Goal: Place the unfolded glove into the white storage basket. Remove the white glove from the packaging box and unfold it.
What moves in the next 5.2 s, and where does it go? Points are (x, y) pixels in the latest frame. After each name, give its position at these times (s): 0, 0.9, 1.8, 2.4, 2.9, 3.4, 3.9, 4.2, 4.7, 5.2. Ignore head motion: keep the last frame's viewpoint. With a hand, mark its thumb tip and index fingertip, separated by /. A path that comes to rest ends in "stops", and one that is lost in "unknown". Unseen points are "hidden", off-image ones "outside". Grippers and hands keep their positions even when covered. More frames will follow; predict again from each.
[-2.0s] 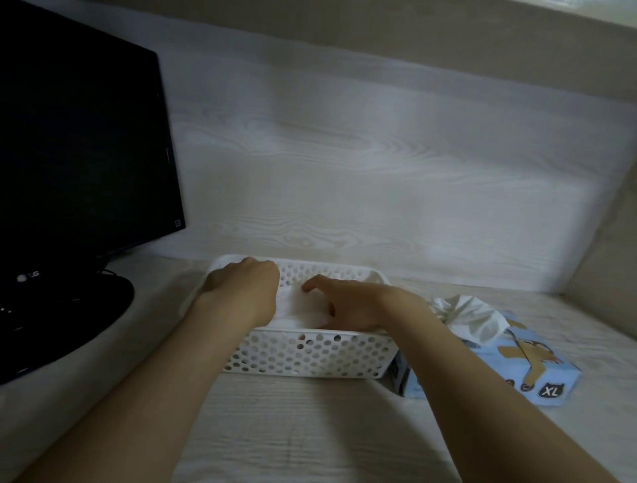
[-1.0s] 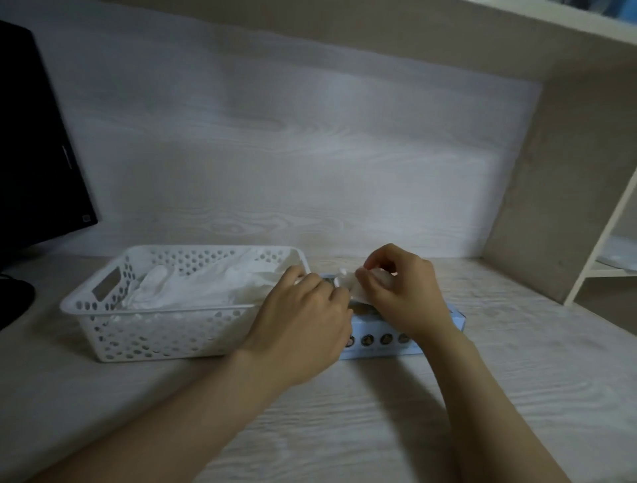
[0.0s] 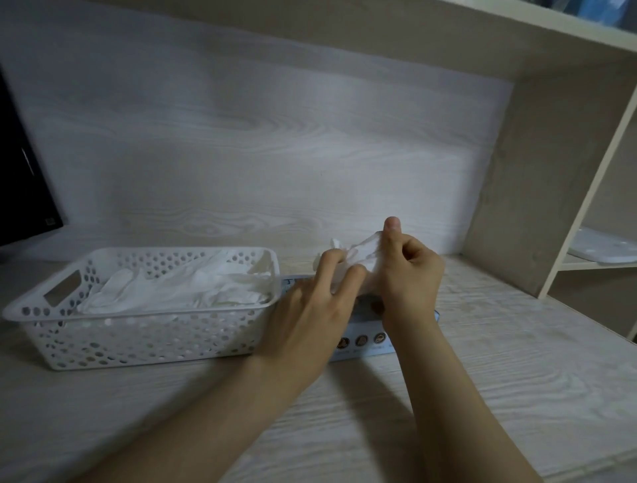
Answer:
white disposable glove: (362, 255) (386, 247) (414, 255) (350, 280) (308, 275) (280, 296) (238, 315) (267, 320) (282, 287) (234, 297)
left hand: (341, 303)/(349, 281) (329, 294)/(326, 296) (365, 318)/(358, 304) (331, 255)/(329, 255) (283, 251)/(298, 257) (278, 221)/(287, 248) (261, 231)/(277, 239) (289, 222)/(283, 227) (256, 200)/(262, 245) (238, 200)/(217, 241)
right hand: (392, 218)/(373, 253) (438, 224)/(421, 260) (490, 235)/(455, 254) (363, 224)/(354, 223) (341, 240)/(335, 251) (326, 257)/(314, 243) (295, 273)/(298, 274) (302, 268)/(308, 275) (334, 236)/(329, 252) (306, 259)/(303, 256)

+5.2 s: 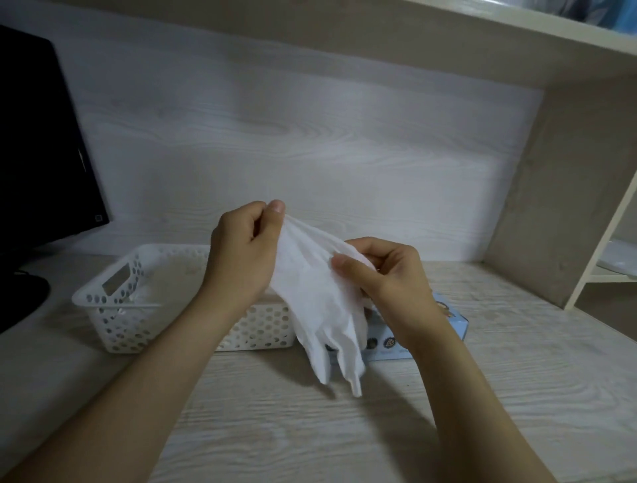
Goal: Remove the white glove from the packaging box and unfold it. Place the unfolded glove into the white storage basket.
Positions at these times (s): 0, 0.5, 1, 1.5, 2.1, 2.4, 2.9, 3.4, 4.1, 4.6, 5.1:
white disposable glove: (318, 289) (240, 253) (145, 258) (95, 271) (181, 281) stops
white disposable glove: hidden (365, 282) (365, 282) (365, 282) (365, 282) (365, 282) (365, 282) (365, 278) (365, 263) (330, 278) (305, 301)
left hand: (279, 203)/(258, 241) (245, 212)/(229, 233) (183, 231)/(160, 251) (160, 244)/(144, 244) (189, 269)/(191, 268) (235, 238)/(234, 243) (325, 298)/(318, 301) (350, 314)/(324, 309) (351, 316)/(331, 306) (319, 272)/(317, 262) (299, 248)/(296, 249)
right hand: (339, 260)/(336, 257) (303, 221)/(308, 225) (240, 234)/(254, 236) (197, 271)/(213, 245) (209, 304)/(218, 273) (261, 248)/(249, 244) (347, 277)/(351, 259) (357, 268)/(352, 272) (424, 228)/(416, 227) (365, 233)/(360, 250) (329, 280)/(326, 256)

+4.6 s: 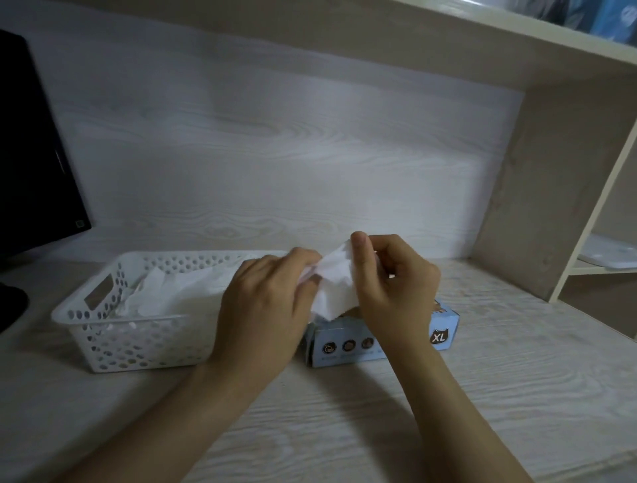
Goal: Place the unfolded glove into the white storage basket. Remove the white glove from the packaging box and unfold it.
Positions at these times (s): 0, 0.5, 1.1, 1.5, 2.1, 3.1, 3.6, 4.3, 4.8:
white disposable glove: (334, 281) (310, 306) (291, 286) (279, 289) (222, 272) (152, 284) (183, 293) stops
white disposable glove: hidden hidden hidden hidden (382, 282) (382, 282) (382, 282) (382, 282) (343, 294)
left hand: (317, 274)/(315, 264) (297, 251)/(294, 252) (252, 212)/(250, 242) (248, 206)/(258, 221) (200, 208)/(201, 218) (133, 285)/(147, 269) (198, 305)/(196, 281) (218, 243)/(217, 253) (322, 300)/(312, 308)
right hand: (363, 234)/(357, 251) (328, 282)/(323, 258) (342, 256)/(340, 284) (328, 252)/(319, 274) (299, 231)/(297, 250) (231, 260)/(238, 238) (237, 316)/(227, 268) (244, 260)/(242, 242) (349, 279)/(357, 270)

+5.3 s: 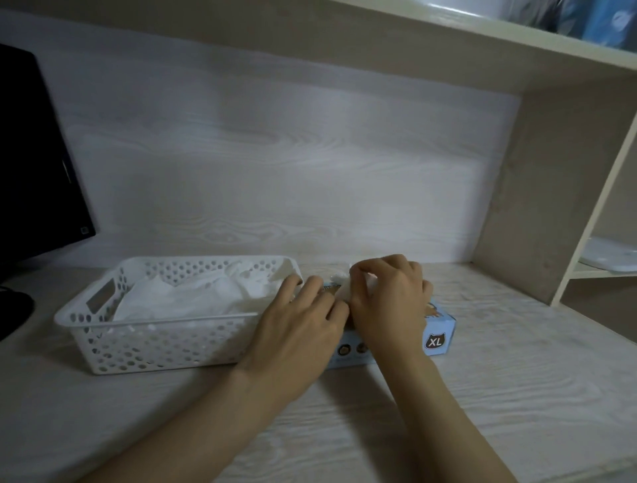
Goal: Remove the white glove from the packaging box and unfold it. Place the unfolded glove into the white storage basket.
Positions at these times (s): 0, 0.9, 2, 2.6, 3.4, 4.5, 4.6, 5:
white disposable glove: (346, 289) (348, 278) (293, 275) (320, 312) (298, 320) (218, 270) (216, 274) (194, 293)
left hand: (324, 314)/(323, 323) (336, 294)/(330, 260) (270, 251)/(256, 255) (293, 271)/(304, 264) (261, 233)/(268, 243) (154, 233)/(167, 227) (141, 255)/(171, 241) (129, 286)/(141, 281)
right hand: (359, 271)/(356, 271) (363, 243)/(360, 263) (368, 286)/(353, 263) (356, 287)/(333, 281) (329, 288)/(319, 281) (265, 226)/(246, 213) (249, 224)/(233, 216) (214, 252)/(216, 238)

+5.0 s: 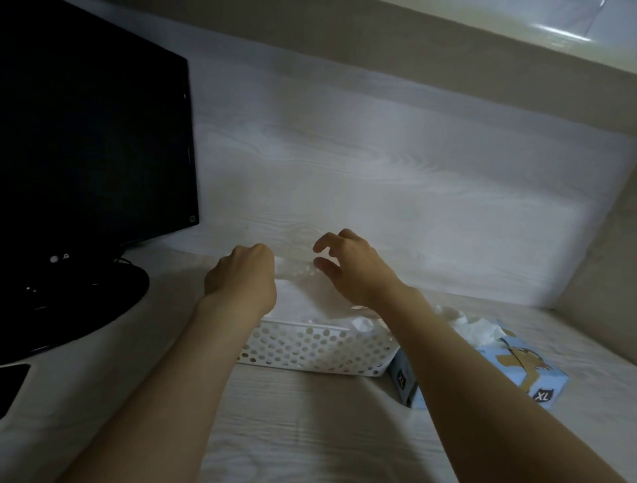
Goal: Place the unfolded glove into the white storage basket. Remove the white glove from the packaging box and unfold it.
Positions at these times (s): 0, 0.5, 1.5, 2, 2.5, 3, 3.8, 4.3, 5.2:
white disposable glove: (307, 301) (287, 300) stops
white disposable glove: (476, 330) (476, 330) (476, 330) (485, 340) (486, 324) (502, 308) (500, 283) (506, 284) (408, 250)
left hand: (245, 282)/(258, 280) (240, 278)/(256, 268) (361, 279)/(355, 284) (436, 334)/(417, 332) (459, 321)/(437, 304) (464, 345)/(434, 316) (458, 232)/(447, 261) (464, 248)/(444, 263) (333, 210)/(318, 243)
right hand: (316, 262)/(316, 247) (327, 276)/(318, 269) (347, 290)/(348, 296) (448, 335)/(446, 331) (455, 303)/(447, 311) (503, 279)/(494, 282) (454, 324)/(479, 270) (524, 286)/(511, 273) (381, 242)/(384, 264)

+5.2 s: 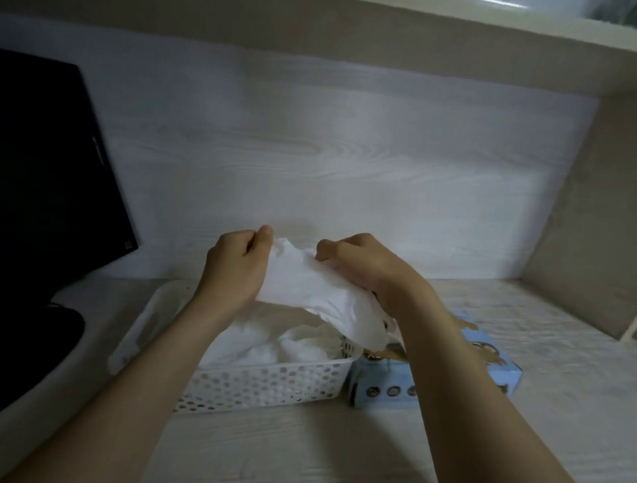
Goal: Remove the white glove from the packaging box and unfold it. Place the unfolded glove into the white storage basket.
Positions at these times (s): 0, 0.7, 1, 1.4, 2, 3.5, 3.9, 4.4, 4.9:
white disposable glove: (318, 289) (239, 318) (240, 343) stops
white disposable glove: hidden (416, 322) (416, 322) (416, 322) (416, 322) (398, 325) (404, 325) (397, 306) (409, 318)
left hand: (263, 225)/(252, 264) (206, 284)/(188, 303) (176, 300)/(176, 285) (241, 301)/(231, 306) (268, 338)/(251, 309) (388, 354)/(358, 352) (389, 367)/(357, 357) (398, 361)/(370, 344) (357, 364)/(368, 358)
right hand: (319, 255)/(326, 276) (273, 293)/(270, 281) (288, 281)/(274, 275) (296, 303)/(279, 286) (265, 297)/(250, 287) (398, 316)/(402, 332) (415, 285)/(408, 293) (432, 276)/(433, 294) (447, 271)/(432, 295)

